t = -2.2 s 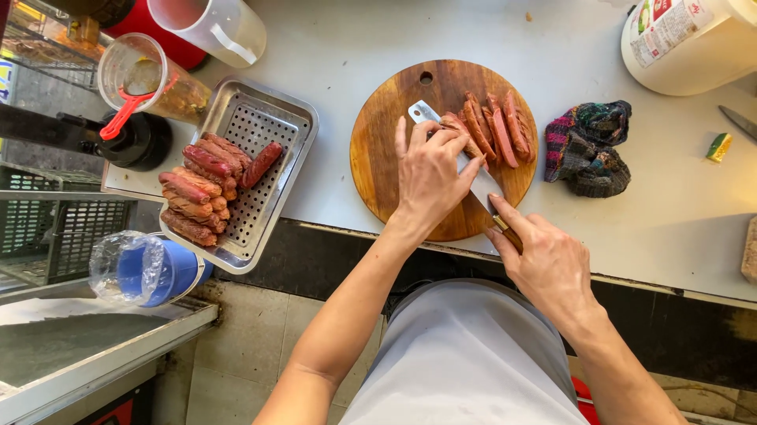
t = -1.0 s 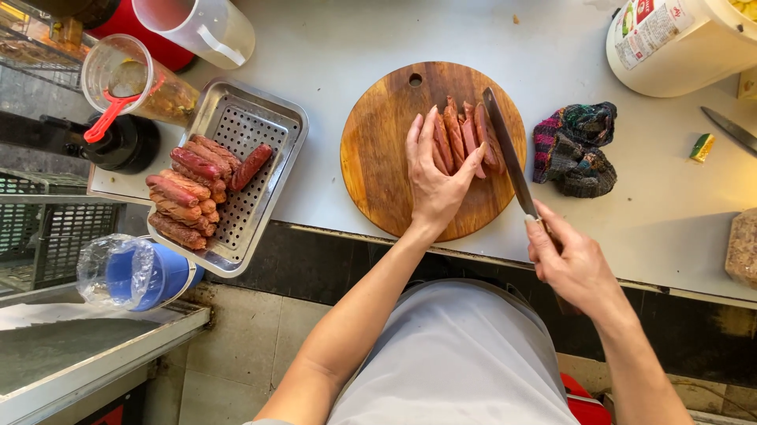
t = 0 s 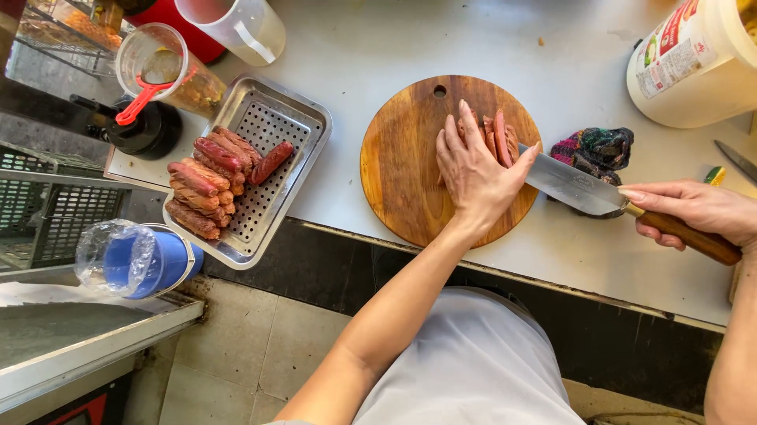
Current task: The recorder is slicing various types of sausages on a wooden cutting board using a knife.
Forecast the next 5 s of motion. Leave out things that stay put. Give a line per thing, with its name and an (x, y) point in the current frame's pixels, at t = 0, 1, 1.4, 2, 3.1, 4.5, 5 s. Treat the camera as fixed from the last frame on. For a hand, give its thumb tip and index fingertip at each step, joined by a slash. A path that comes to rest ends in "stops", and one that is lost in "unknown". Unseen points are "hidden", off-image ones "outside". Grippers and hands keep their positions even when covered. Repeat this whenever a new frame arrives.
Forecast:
wooden-handled kitchen knife: (609, 198) (405, 95) (311, 87) (356, 121) (428, 183) (461, 204) (454, 200)
bunch of sliced sausage strips: (488, 139) (310, 112) (241, 138) (255, 155) (256, 122) stops
dark red wrinkled sausage: (218, 153) (218, 153) (218, 153) hidden (231, 170) (437, 169) (432, 166)
left hand: (532, 150)/(458, 103) (344, 114)/(280, 91) (265, 121)/(216, 129) (272, 169)/(253, 164) (267, 195)/(244, 128) (437, 200)/(447, 167) (434, 198)/(444, 167)
right hand: (631, 197)/(611, 201) (402, 85)/(413, 102) (297, 81)/(329, 83) (369, 123)/(374, 111) (442, 202)/(439, 190) (458, 237)/(469, 223) (453, 233)/(466, 222)

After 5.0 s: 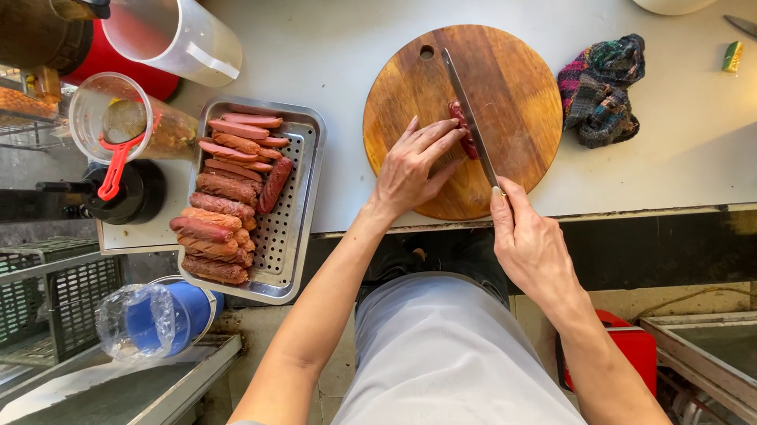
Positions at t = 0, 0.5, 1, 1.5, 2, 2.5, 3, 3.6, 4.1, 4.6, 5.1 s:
wooden-handled kitchen knife: (485, 159) (489, 175) (491, 180) (486, 168) (478, 157) (485, 192) (488, 190) (497, 175) (490, 163) (497, 167) (490, 167)
dark red wrinkled sausage: (464, 130) (463, 129) (461, 127) (459, 125) (460, 121) (512, 101) stops
dark red scored sausage: (274, 184) (274, 184) (274, 184) (274, 184) (274, 184) (274, 184) (281, 169) (466, 121) (467, 133) stops
left hand: (456, 163)/(461, 127) (456, 162)/(460, 127) (455, 162)/(460, 127) (453, 160)/(458, 126) (459, 162)/(458, 126) (432, 147)/(422, 124) (288, 188)/(268, 171) (479, 137)/(460, 121) (466, 146)/(461, 122) (463, 164)/(469, 132) (463, 162)/(469, 135)
right hand: (497, 195)/(502, 179) (501, 213)/(507, 194) (504, 220)/(509, 200) (497, 201)/(503, 186) (487, 189)/(491, 171) (501, 232)/(504, 213) (497, 217)/(500, 205) (500, 208)/(508, 199) (501, 199)/(505, 184) (504, 199)/(509, 182) (498, 203)/(501, 185)

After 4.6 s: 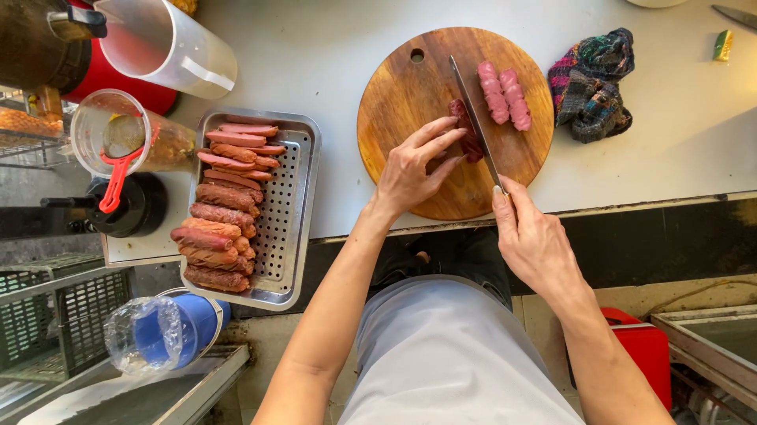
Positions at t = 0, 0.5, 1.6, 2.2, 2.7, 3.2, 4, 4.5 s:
wooden-handled kitchen knife: (490, 162) (483, 162) (488, 178) (482, 173) (484, 194) (503, 160) (493, 175) (479, 178)
dark red scored sausage: (467, 131) (462, 129) (459, 125) (458, 120) (464, 109) stops
smooth reddish sausage: (201, 238) (201, 238) (201, 238) (201, 238) (201, 238) (206, 235) (460, 134) (450, 137)
left hand: (457, 161)/(461, 129) (457, 159)/(461, 132) (457, 158)/(459, 131) (452, 154)/(452, 124) (413, 149)/(416, 134) (232, 238)/(173, 221) (468, 169)/(445, 114) (451, 172)/(444, 127)
right hand: (499, 194)/(503, 177) (492, 197)/(495, 180) (497, 214)/(504, 198) (492, 206)/(495, 187) (500, 228)/(504, 211) (508, 188)/(509, 189) (495, 208)/(498, 197) (487, 208)/(493, 193)

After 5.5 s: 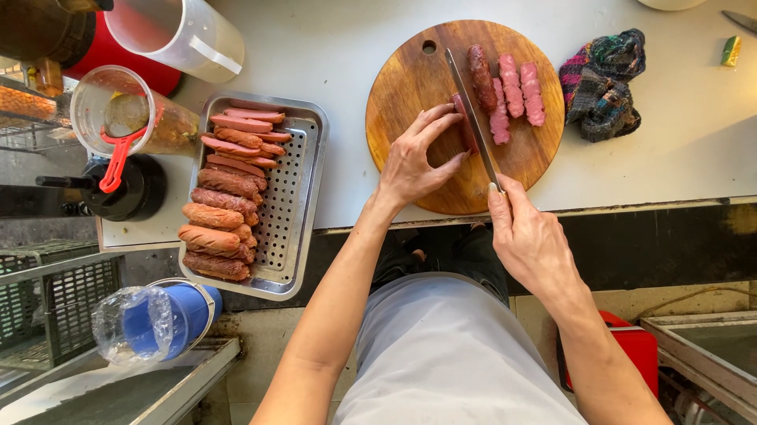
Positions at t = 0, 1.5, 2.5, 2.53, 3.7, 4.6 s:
wooden-handled kitchen knife: (486, 159) (489, 167) (502, 202) (501, 203) (514, 157) (504, 172)
smooth reddish sausage: (466, 123) (467, 120) (470, 118) (470, 117) (508, 117) (508, 117)
brown wrinkled sausage: (215, 266) (215, 266) (215, 266) (215, 266) (202, 276) (478, 135)
left hand: (464, 156)/(459, 114) (462, 155)/(458, 112) (462, 152)/(454, 104) (462, 152)/(455, 106) (243, 276)/(166, 263) (476, 167)/(470, 125)
right hand: (495, 193)/(500, 178) (498, 202)/(505, 188) (515, 238)/(518, 224) (514, 238)/(517, 224) (521, 187)/(521, 194) (511, 202)/(515, 187)

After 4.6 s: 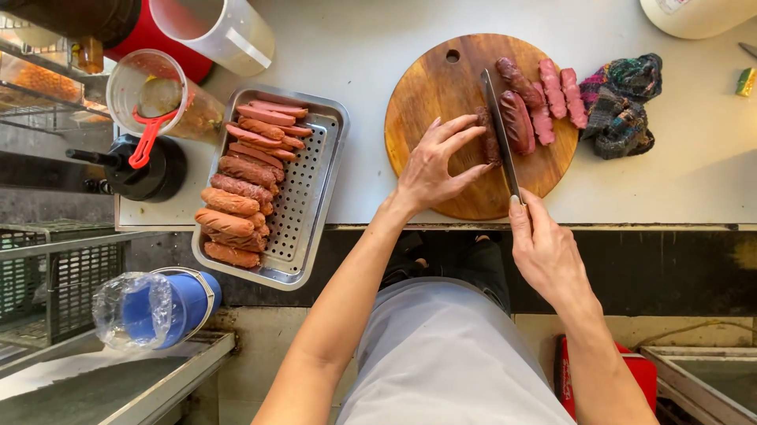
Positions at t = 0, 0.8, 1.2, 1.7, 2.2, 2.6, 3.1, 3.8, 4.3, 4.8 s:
wooden-handled kitchen knife: (511, 175) (507, 172) (512, 194) (510, 187) (501, 169) (500, 176) (508, 199) (504, 176) (512, 181) (501, 183)
brown wrinkled sausage: (488, 137) (490, 135) (491, 134) (490, 134) (487, 131) (485, 127) (495, 122) stops
reddish-brown wrinkled sausage: (248, 172) (248, 172) (248, 172) (248, 172) (248, 172) (248, 172) (248, 172) (252, 176) (386, 168) (468, 144)
left hand: (484, 169)/(481, 127) (480, 170)/(484, 124) (481, 170)/(484, 126) (480, 171)/(484, 127) (479, 169)/(482, 124) (479, 163)/(478, 120) (465, 174)/(467, 139) (282, 191)/(213, 158) (402, 190)/(365, 135) (471, 182)/(464, 134)
right hand: (516, 203)/(520, 190) (511, 206)/(519, 190) (515, 232)/(521, 215) (513, 225)/(520, 210) (503, 200)/(510, 185) (504, 207)/(509, 192) (516, 238)/(518, 224) (509, 205)/(515, 201) (516, 208)/(519, 208) (509, 212)/(513, 199)

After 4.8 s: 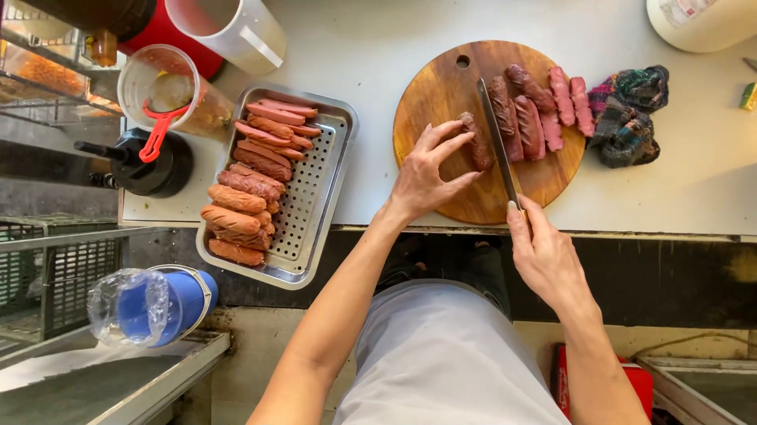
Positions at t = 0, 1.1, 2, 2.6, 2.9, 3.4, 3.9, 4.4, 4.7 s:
wooden-handled kitchen knife: (507, 181) (502, 178) (491, 167) (498, 190) (497, 186) (491, 172) (487, 172) (510, 225) (496, 186)
reddish-brown wrinkled sausage: (475, 142) (476, 134) (471, 132) (470, 133) (469, 132) (468, 134) (471, 131) (470, 129) (465, 126)
left hand: (477, 180)/(472, 132) (468, 168)/(467, 128) (468, 163)/(465, 126) (466, 163)/(465, 126) (466, 162)/(464, 127) (464, 162)/(463, 127) (463, 162)/(461, 126) (459, 160)/(455, 132) (461, 157)/(451, 136)
right hand: (514, 210)/(518, 198) (510, 209)/(515, 195) (501, 201)/(506, 185) (507, 223)/(513, 206) (507, 220)/(515, 204) (501, 205)/(505, 191) (496, 204)/(500, 184) (521, 257)/(522, 240) (504, 214)/(508, 197)

